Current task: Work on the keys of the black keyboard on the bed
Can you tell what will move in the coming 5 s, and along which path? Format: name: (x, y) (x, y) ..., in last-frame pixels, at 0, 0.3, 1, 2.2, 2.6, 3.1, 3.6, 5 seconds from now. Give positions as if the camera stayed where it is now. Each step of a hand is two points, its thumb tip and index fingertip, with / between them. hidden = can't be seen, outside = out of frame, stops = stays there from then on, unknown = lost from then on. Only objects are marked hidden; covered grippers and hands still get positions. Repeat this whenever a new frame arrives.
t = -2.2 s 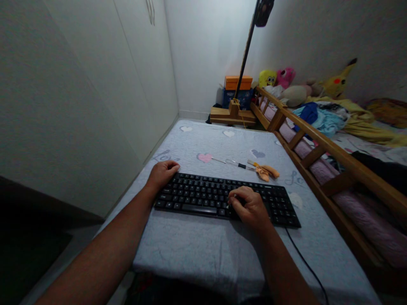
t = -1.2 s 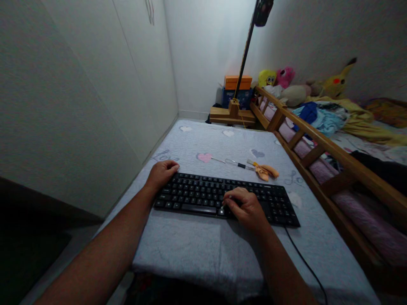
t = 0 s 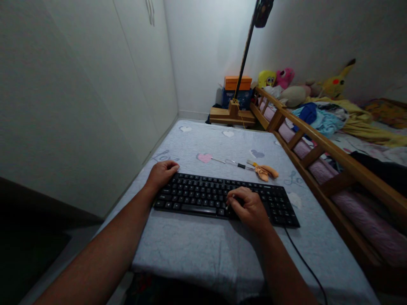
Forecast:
small thin cleaning swab: (228, 204) (227, 204) (222, 205) (228, 203) (227, 204) (225, 205) (222, 205) (221, 199)
right hand: (231, 199)/(226, 201) (230, 199)/(226, 201) (226, 199)/(222, 203) (232, 197)/(228, 199) (231, 198)/(226, 200) (229, 199)/(225, 201) (227, 201)/(223, 203) (223, 194)/(219, 197)

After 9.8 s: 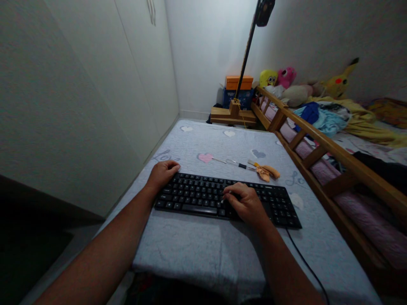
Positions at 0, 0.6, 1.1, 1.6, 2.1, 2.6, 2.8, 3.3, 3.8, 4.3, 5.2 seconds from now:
small thin cleaning swab: (223, 199) (223, 205) (223, 199) (223, 204) (221, 204) (220, 205) (222, 205) (222, 204) (217, 205) (220, 204) (222, 205)
right hand: (227, 195)/(222, 196) (227, 198)/(221, 200) (228, 195)/(223, 197) (227, 199)/(222, 201) (225, 198)/(220, 201) (225, 199)/(220, 201) (226, 199)/(221, 200) (225, 199)/(221, 201) (221, 199)/(217, 204) (224, 199)/(219, 201) (226, 199)/(221, 199)

